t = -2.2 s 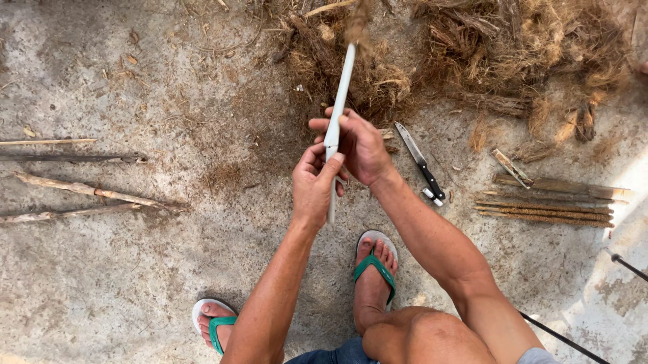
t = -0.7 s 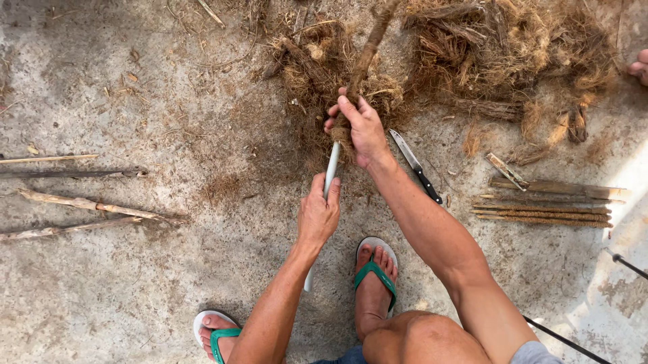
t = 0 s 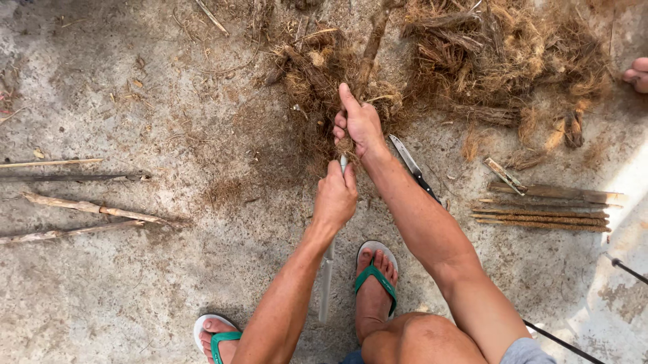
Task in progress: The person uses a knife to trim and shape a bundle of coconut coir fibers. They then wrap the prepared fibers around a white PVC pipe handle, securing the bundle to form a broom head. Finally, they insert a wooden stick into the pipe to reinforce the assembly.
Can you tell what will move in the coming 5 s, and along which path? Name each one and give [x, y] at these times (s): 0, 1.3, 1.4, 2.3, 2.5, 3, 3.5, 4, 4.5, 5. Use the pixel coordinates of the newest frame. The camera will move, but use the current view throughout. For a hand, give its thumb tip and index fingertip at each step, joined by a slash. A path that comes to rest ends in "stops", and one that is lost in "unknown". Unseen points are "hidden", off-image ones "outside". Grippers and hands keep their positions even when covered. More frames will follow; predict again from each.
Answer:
white PVC pipe: [336, 207] [350, 216] [351, 219] [340, 238] [344, 247] [339, 236] [351, 216] [347, 219] [337, 261] [344, 272]
long wrapped coir fiber bundle: [368, 61] [378, 74] [381, 75] [384, 77] [382, 83] [376, 76] [355, 73] [364, 74] [379, 80] [383, 89]
left hand: [349, 165]/[344, 174] [369, 173]/[370, 187] [370, 173]/[367, 187] [359, 198]/[351, 206] [365, 201]/[361, 217] [358, 197]/[354, 207] [362, 173]/[353, 183] [361, 178]/[353, 188] [357, 218]/[348, 224] [362, 235]/[352, 243]
right hand: [343, 88]/[344, 110] [370, 60]/[366, 76] [373, 64]/[370, 76] [387, 38]/[385, 56] [384, 42]/[382, 53] [384, 34]/[381, 45] [354, 76]/[356, 91] [355, 73]/[357, 79] [383, 33]/[383, 49] [391, 48]/[393, 54]

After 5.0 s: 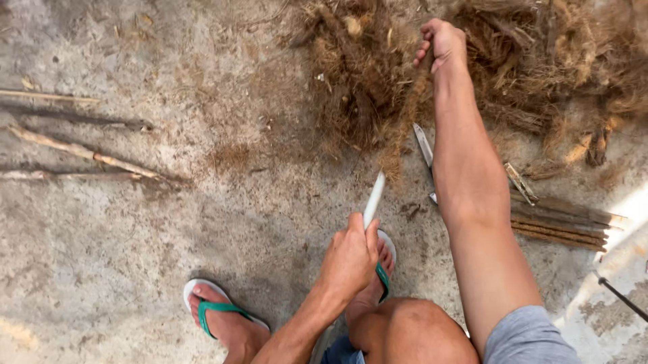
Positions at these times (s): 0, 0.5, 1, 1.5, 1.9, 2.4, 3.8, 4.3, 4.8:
white PVC pipe: [351, 258] [349, 246] [364, 250] [364, 249] [303, 227] [284, 176] [267, 140] [233, 165] [229, 160]
long wrapped coir fiber bundle: [422, 73] [415, 64] [421, 52] [462, 34] [474, 38] [395, 45] stops
black-handled knife: [426, 154] [426, 154] [426, 154] [426, 154] [426, 154] [426, 154] [432, 170] [317, 197] [219, 153]
left hand: [375, 223]/[362, 229] [375, 189]/[364, 197] [386, 204]/[376, 211] [377, 242]/[368, 249] [301, 254]/[299, 268] [275, 180]/[288, 209] [279, 127]/[277, 124] [245, 147]/[242, 141] [240, 145]/[237, 141]
right hand: [429, 29]/[430, 37] [404, 58]/[394, 74] [415, 42]/[409, 48] [456, 30]/[450, 32] outside/[480, 16] [362, 95]/[360, 78] [435, 182]/[439, 167] [334, 191]/[329, 173] [275, 165]/[258, 145]

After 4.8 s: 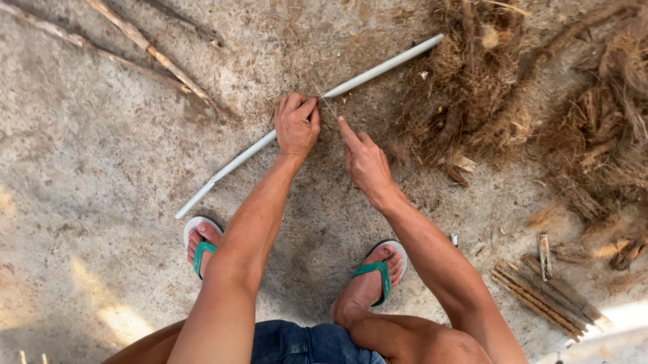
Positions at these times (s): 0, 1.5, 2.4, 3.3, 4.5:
white PVC pipe: [298, 116] [312, 120] [325, 125] [346, 109] [328, 113]
black-handled knife: [339, 121] [382, 101] [392, 109] [438, 153] [409, 174]
left hand: [316, 107]/[316, 101] [361, 119]/[359, 102] [376, 129]/[369, 121] [262, 62]/[277, 40] [247, 27]/[263, 20]
right hand: [346, 146]/[340, 118] [373, 120]/[376, 99] [383, 126]/[387, 114] [426, 164]/[420, 163] [394, 191]/[389, 187]

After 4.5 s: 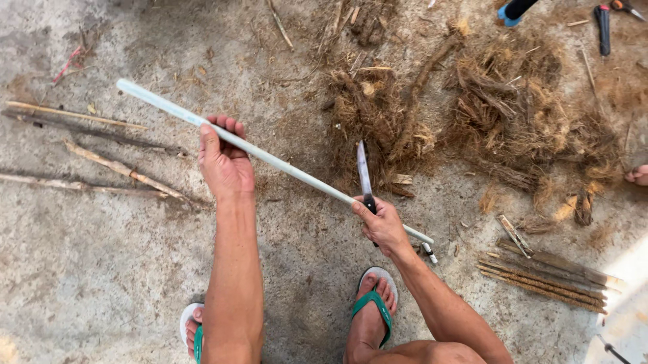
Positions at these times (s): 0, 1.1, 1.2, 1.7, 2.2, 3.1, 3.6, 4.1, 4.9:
white PVC pipe: [278, 165] [331, 159] [331, 162] [304, 172] [268, 213] [230, 231] [243, 226] [143, 183] [116, 173]
black-handled knife: [368, 192] [418, 166] [415, 165] [382, 164] [351, 187] [257, 163] stops
dark straight wooden stick: [96, 132] [96, 132] [96, 132] [96, 132] [96, 132] [96, 132] [181, 139] [386, 118] [369, 138]
left hand: [202, 129]/[212, 122] [243, 129]/[242, 121] [241, 135]/[239, 126] [194, 145]/[188, 153] [173, 201]/[169, 209] [196, 235]/[182, 231] [303, 217]/[307, 203] [193, 165]/[177, 180] [168, 146]/[154, 177]
right hand: [356, 206]/[353, 206] [399, 186]/[395, 180] [395, 184]/[392, 179] [367, 188]/[369, 180] [328, 204]/[333, 193] [174, 143]/[167, 136] [308, 122]/[298, 122] [548, 131]/[516, 136] [512, 119]/[487, 127]

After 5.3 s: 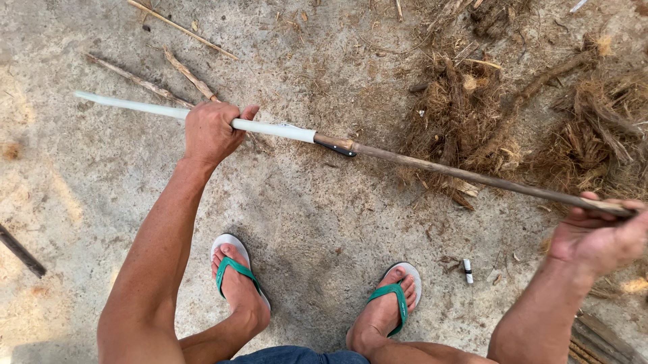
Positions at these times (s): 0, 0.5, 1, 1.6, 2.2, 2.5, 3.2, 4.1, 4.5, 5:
white PVC pipe: [197, 115] [186, 120] [183, 118] [183, 111] [267, 83] [249, 94] [202, 103] [235, 100] [259, 110] [269, 105]
dark straight wooden stick: [468, 176] [476, 167] [456, 175] [412, 205] [389, 204] [376, 209] [372, 202] [348, 194] [360, 203] [367, 193]
left hand: [258, 110]/[234, 132] [264, 116]/[240, 138] [257, 124]/[239, 141] [286, 135]/[264, 153] [253, 107]/[267, 103] [245, 97]/[275, 105] [196, 93]/[228, 109] [227, 95]/[258, 113] [250, 102]/[280, 120] [249, 97]/[281, 116]
right hand: outside/[614, 213] outside/[616, 194] [564, 187]/[590, 165] [414, 215]/[407, 202] [408, 220]/[408, 205] [393, 222]/[396, 205] [428, 244]/[430, 224] [395, 225]/[387, 225] [378, 220]/[387, 203] [376, 214]/[372, 208]

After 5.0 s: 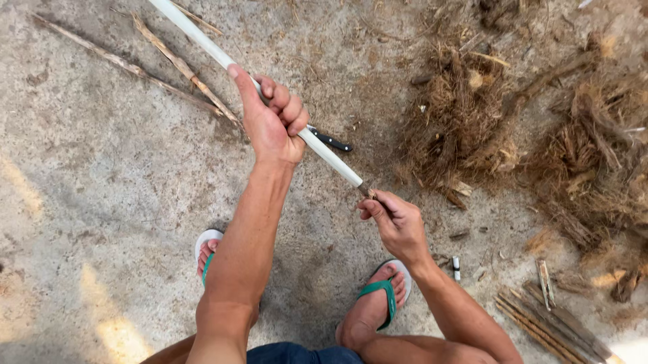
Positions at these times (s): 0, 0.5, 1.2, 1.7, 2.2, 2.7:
white PVC pipe: [251, 83] [257, 85] [249, 77] [286, 63] [197, 184] [128, 162]
left hand: [227, 73]/[265, 97] [241, 77]/[277, 103] [247, 88]/[279, 113] [253, 146]/[239, 169] [187, 205]/[169, 193] [165, 168]/[175, 154]
right hand: [366, 204]/[361, 197] [360, 199]/[358, 186] [351, 208]/[344, 193] [332, 159]/[325, 139] [267, 171]/[262, 155] [211, 97]/[206, 81]

